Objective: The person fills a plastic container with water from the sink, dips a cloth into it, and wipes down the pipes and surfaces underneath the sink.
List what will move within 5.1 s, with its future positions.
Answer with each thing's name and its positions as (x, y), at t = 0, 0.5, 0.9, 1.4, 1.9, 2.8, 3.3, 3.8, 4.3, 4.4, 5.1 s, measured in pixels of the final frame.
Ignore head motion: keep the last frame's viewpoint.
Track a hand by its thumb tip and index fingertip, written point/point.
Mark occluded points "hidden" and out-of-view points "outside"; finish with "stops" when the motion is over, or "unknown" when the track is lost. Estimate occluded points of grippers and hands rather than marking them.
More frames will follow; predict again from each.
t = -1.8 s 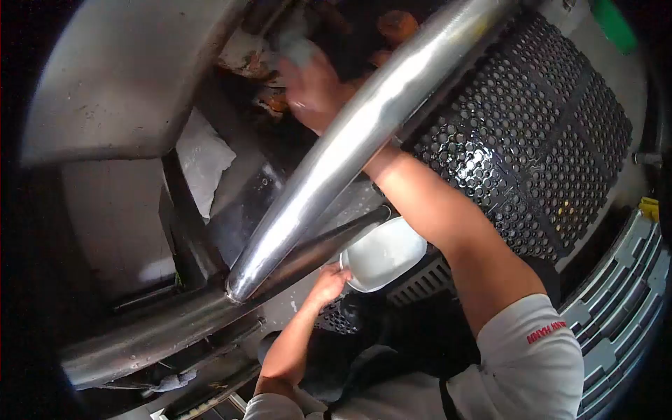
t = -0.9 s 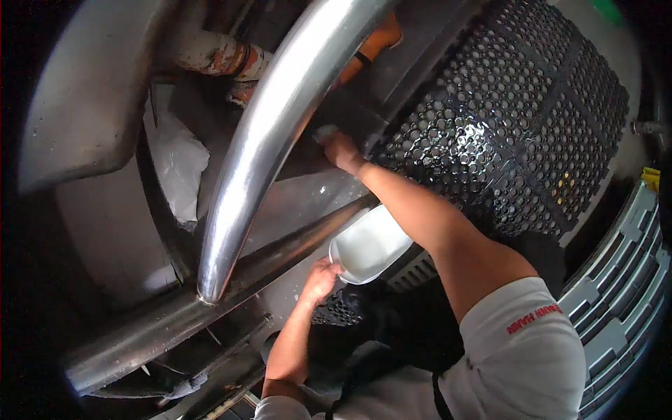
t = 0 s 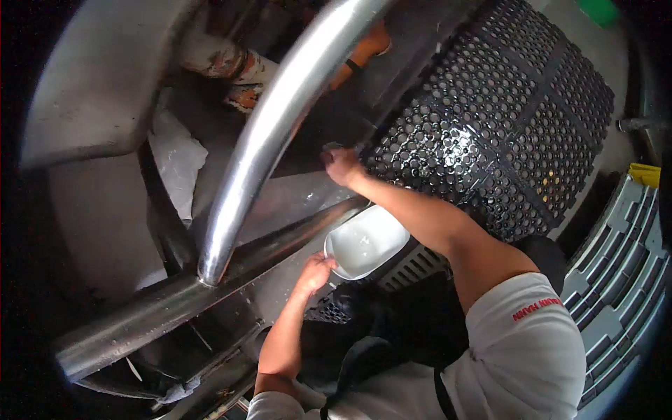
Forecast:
cut-open white plastic jug: (366, 243) (367, 242) (359, 248) (363, 247) (373, 245) (372, 247) (371, 243) (365, 249) (370, 246) (371, 248) (411, 203)
pale green cloth: (331, 150) (338, 155) (339, 153) (340, 150) (325, 149) (273, 148) (345, 166) (332, 157) (318, 146) (298, 141) (365, 149)
left hand: (336, 264)/(341, 258) (337, 265)/(342, 260) (327, 271)/(333, 266) (330, 269)/(333, 265) (338, 264)/(343, 257) (343, 261)/(347, 261) (336, 265)/(340, 265) (331, 269)/(336, 266) (336, 264)/(340, 262) (337, 264)/(342, 261) (380, 237)/(386, 230)
right hand: (327, 158)/(324, 157) (335, 158)/(330, 153) (280, 128)/(271, 127) (340, 167)/(340, 163) (273, 170)/(259, 155) (285, 183)/(275, 154) (341, 162)/(342, 163) (302, 140)/(284, 124) (305, 155)/(304, 150) (288, 153)/(287, 148) (350, 121)/(358, 123)

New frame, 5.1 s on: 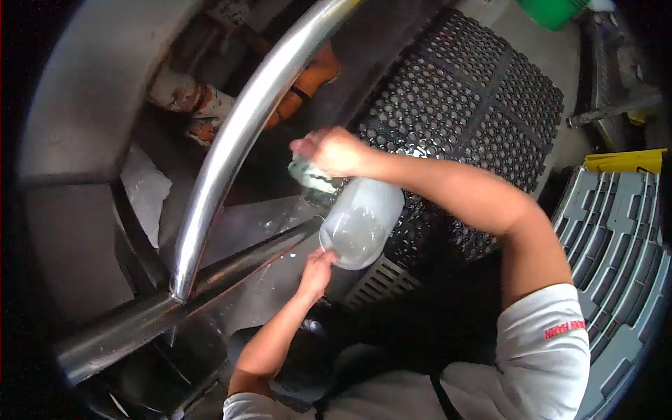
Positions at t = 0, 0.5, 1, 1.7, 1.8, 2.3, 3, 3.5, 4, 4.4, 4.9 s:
cut-open white plastic jug: (361, 223) (417, 147) (441, 166) (417, 138) (425, 128) (502, 127) (543, 85) (561, 84) (557, 79) (560, 74) (551, 67)
pale green cloth: (313, 175) (392, 167) (415, 141) (414, 142) (434, 143) (516, 115) (322, 36) (328, 37) (323, 53) (316, 43) (311, 46)
left hand: (335, 256)/(341, 249) (393, 179)/(389, 182) (405, 126)/(398, 111) (416, 144)/(414, 130) (432, 147)/(436, 129) (494, 84)/(492, 85) (335, 51)/(331, 36) (337, 48)/(339, 37) (332, 59)/(324, 47) (325, 43)/(312, 36) (317, 46)/(308, 46)
right hand: (297, 151)/(305, 152) (404, 176)/(400, 170) (408, 97)/(405, 102) (396, 172)/(383, 166) (414, 179)/(401, 176) (511, 174)/(498, 183) (552, 123)/(541, 127) (563, 125)/(552, 126) (562, 121)/(551, 122) (563, 116)/(552, 116) (558, 111)/(546, 111)

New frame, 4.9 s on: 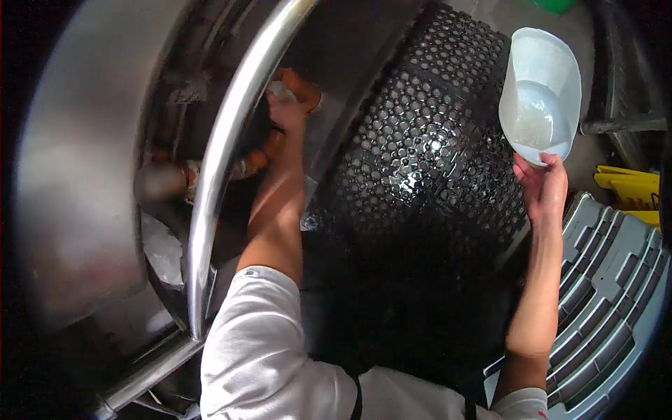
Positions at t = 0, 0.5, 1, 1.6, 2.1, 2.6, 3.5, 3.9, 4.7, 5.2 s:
cut-open white plastic jug: (541, 97) (544, 101) (543, 112) (532, 115) (513, 116) (519, 102) (524, 98) (512, 93) (521, 99) (523, 100)
pale green cloth: (279, 91) (287, 74) (287, 66) hidden hidden (268, 83) hidden hidden (280, 87) (281, 75)
left hand: (284, 91)/(277, 90) (292, 73)/(283, 69) (292, 67)/(289, 65) (277, 60)/(278, 53) (274, 68)/(267, 62) (275, 89)/(265, 81) (295, 104)/(282, 96) (287, 113)/(274, 104) (286, 92)/(281, 93) (289, 80)/(284, 75)
right hand: (545, 154)/(534, 148) (549, 156)/(539, 150) (557, 168)/(548, 160) (559, 170)/(549, 161) (547, 165)/(539, 155) (546, 154)/(536, 145) (554, 157)/(543, 146) (544, 151)/(535, 139) (558, 158)/(550, 141) (558, 157)/(548, 143)

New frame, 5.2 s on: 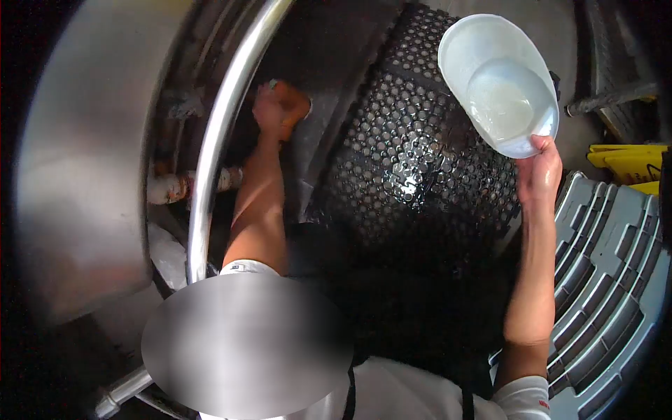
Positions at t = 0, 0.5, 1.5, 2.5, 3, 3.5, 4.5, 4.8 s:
cut-open white plastic jug: (499, 86) (489, 81) (392, 128) (374, 157) stops
pale green cloth: (270, 87) (287, 111) (328, 168) (356, 149) (317, 133) (313, 116) (279, 122) (263, 138)
left hand: (277, 91)/(273, 87) (260, 99)/(256, 89) (324, 162)/(319, 160) (270, 310)/(263, 308) (152, 361)/(154, 349) (150, 364)/(151, 352) (162, 350)/(151, 346) (163, 352)/(150, 351)
right hand: (536, 134)/(526, 123) (532, 131)/(522, 119) (429, 132)/(429, 135) (354, 165)/(357, 151) (317, 118)/(318, 121) (306, 110)/(305, 106) (277, 136)/(276, 130) (264, 133)/(264, 125)

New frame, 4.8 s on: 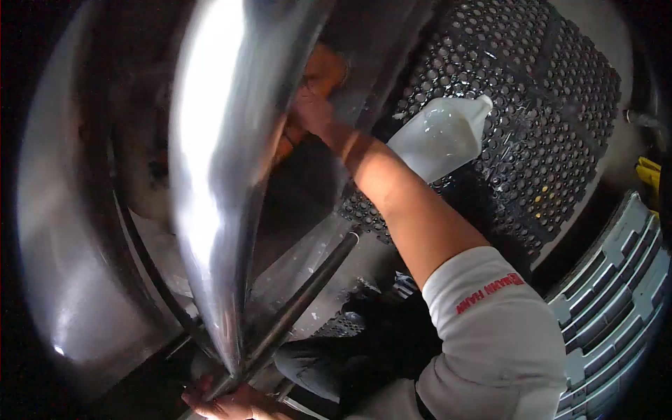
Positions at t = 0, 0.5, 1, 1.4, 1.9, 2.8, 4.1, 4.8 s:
pale green cloth: (292, 113) (262, 147) (300, 130) (326, 120) (317, 126) (438, 157) (288, 64) (294, 61)
left hand: (194, 389)/(179, 388) (189, 399)/(181, 387) (211, 403)/(183, 385) (199, 383)/(180, 387) (200, 379)/(183, 389) (201, 393)/(188, 384) (203, 395)/(197, 388) (206, 395)/(186, 379)
right hand: (292, 105)/(291, 94) (268, 154)/(266, 152) (287, 150)/(289, 145) (309, 122)/(310, 121) (291, 122)/(288, 124) (432, 134)/(435, 124) (282, 82)/(281, 62) (303, 72)/(279, 45)

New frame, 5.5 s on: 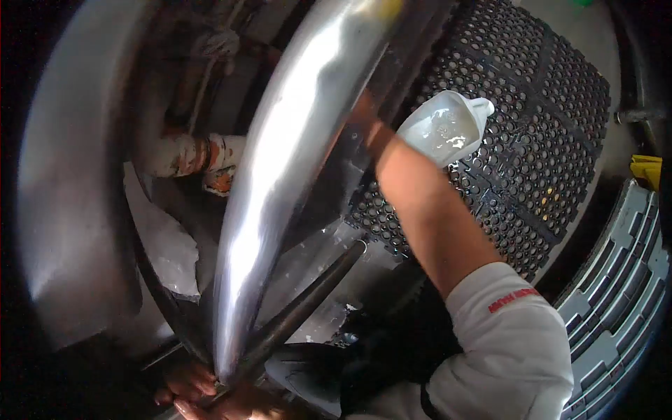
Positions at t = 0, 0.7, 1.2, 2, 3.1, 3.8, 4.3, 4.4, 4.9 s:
pale green cloth: hidden hidden (375, 58) (346, 84) (304, 111) (270, 129) (322, 99) (326, 112) (312, 118)
left hand: (178, 403)/(167, 388) (177, 407)/(163, 392) (178, 412)/(177, 399) (178, 406)/(182, 401) (174, 408)/(183, 401) (181, 407)/(180, 397) (180, 405)/(179, 392) (180, 404)/(178, 391) (180, 410)/(175, 396)
right hand: (344, 81)/(352, 73) (329, 88)/(336, 79) (364, 65)/(367, 58) (333, 96)/(335, 85) (301, 132)/(303, 129) (265, 138)/(268, 131) (330, 104)/(329, 95) (322, 123)/(322, 117) (286, 126)/(312, 124)

